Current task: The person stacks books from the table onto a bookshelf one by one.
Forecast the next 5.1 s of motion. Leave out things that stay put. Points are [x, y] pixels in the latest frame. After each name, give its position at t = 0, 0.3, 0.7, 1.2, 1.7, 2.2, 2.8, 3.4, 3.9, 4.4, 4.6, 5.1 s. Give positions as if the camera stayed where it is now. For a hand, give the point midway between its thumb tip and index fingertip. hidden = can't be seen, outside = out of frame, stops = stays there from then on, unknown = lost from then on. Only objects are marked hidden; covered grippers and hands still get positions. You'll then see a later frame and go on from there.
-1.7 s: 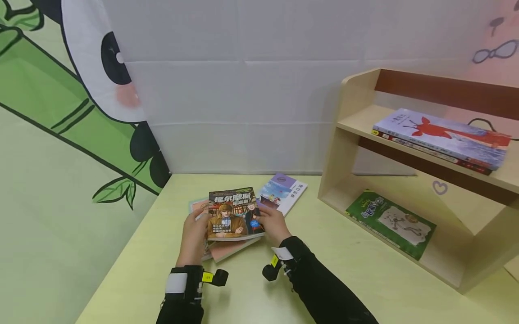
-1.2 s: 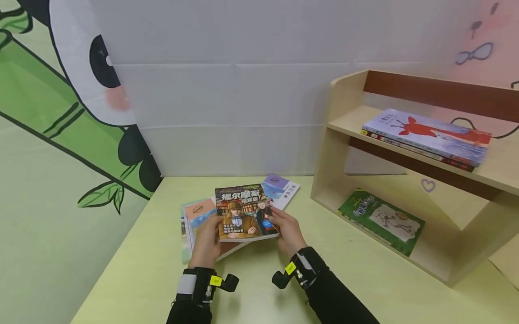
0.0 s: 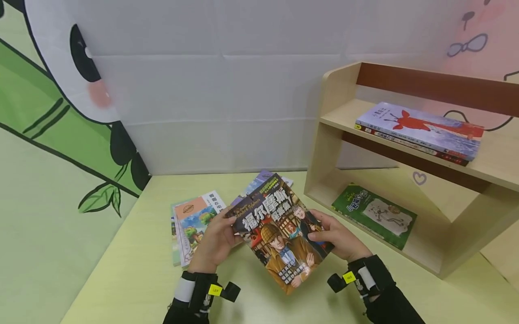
dark detective comic book: [280, 231] [288, 244] [292, 249] [300, 218] [332, 206] [360, 208] [371, 215] [373, 214] [373, 211] stops
left hand: [234, 212] [247, 229] [256, 234] [259, 214] [286, 202] [312, 203] [325, 212] [331, 212] [333, 209] stops
right hand: [298, 221] [305, 229] [312, 235] [322, 243] [351, 234] [376, 233] [386, 238] [379, 240] [382, 241] [381, 245] stops

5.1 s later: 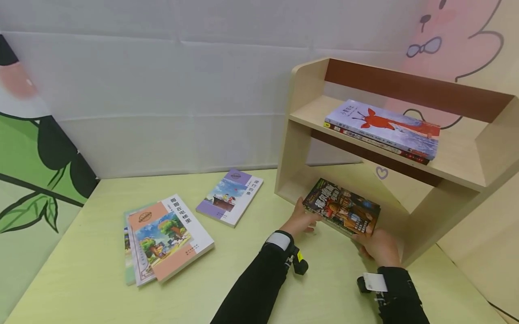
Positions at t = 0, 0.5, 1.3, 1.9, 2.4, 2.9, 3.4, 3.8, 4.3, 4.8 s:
peach and white illustrated book: [170, 236] [170, 236] [170, 236] [170, 236] [170, 236] [187, 238] [201, 243] [203, 243] [213, 244] [235, 266]
left hand: [304, 207] [303, 209] [258, 227] [125, 232] [136, 237] [144, 236] [164, 239] [172, 240] [172, 225] [192, 248]
right hand: [348, 243] [349, 240] [283, 219] [208, 230] [200, 228] [207, 223] [201, 239] [207, 240] [222, 239] [244, 255]

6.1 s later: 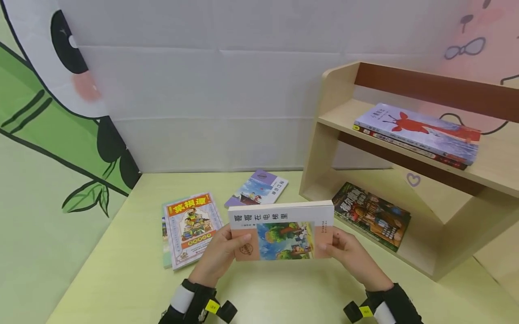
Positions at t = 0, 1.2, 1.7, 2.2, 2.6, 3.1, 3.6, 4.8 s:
peach and white illustrated book: [281, 233] [364, 212] [369, 217] stops
left hand: [245, 226] [311, 208] [320, 211] [327, 210] [329, 207] [330, 208] [326, 212] [181, 233]
right hand: [309, 235] [380, 229] [382, 235] [379, 239] [377, 243] [378, 244] [383, 244] [233, 230]

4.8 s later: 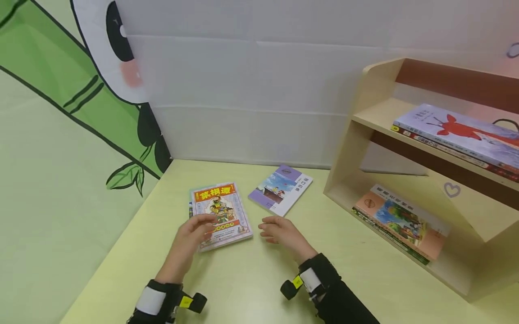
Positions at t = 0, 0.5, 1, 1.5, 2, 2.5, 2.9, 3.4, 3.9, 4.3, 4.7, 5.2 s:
white cartoon book with red and yellow title: [221, 214] [221, 216] [222, 220] [228, 235] [247, 235] [268, 254] [287, 271] [294, 262] [297, 231] [316, 227] [352, 221] [389, 219]
left hand: [206, 220] [183, 219] [186, 219] [199, 226] [225, 231] [231, 223] [248, 246] [254, 237] [250, 221] [269, 216] [296, 209] [326, 204]
right hand: [255, 223] [243, 220] [246, 219] [244, 230] [257, 228] [282, 238] [297, 252] [317, 248] [324, 241] [341, 241] [376, 239] [408, 242]

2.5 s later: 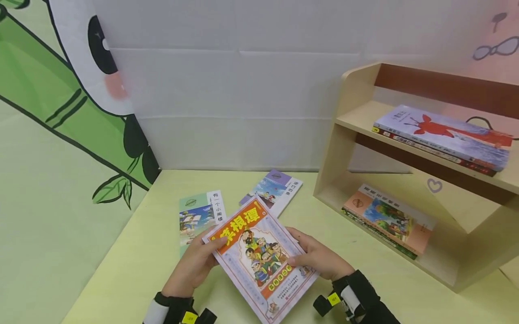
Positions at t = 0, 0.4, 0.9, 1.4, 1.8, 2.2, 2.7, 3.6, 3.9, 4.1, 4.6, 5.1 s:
white cartoon book with red and yellow title: [260, 258] [279, 275] [286, 265] [288, 234] [306, 229] [340, 221] [375, 217] [386, 225] [387, 224] [388, 220] stops
left hand: [222, 230] [240, 252] [246, 243] [241, 227] [260, 220] [287, 213] [316, 206] [333, 218] [339, 221] [343, 222] [345, 220] [349, 214]
right hand: [273, 241] [289, 255] [308, 250] [314, 242] [331, 241] [364, 237] [394, 238] [393, 248] [392, 247] [396, 246] stops

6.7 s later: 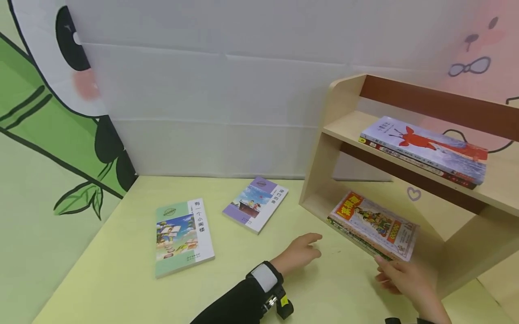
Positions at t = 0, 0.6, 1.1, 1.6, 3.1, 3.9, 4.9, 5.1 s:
mint green and white illustrated book: [184, 236] [184, 236] [184, 236] [186, 235] [205, 251] [228, 244] [283, 274] [282, 264]
left hand: [313, 245] [248, 223] [161, 222] [151, 235] [176, 245] [199, 232] [245, 266] [240, 255]
right hand: [368, 263] [305, 244] [250, 241] [223, 236] [212, 250] [235, 240] [291, 266] [310, 248]

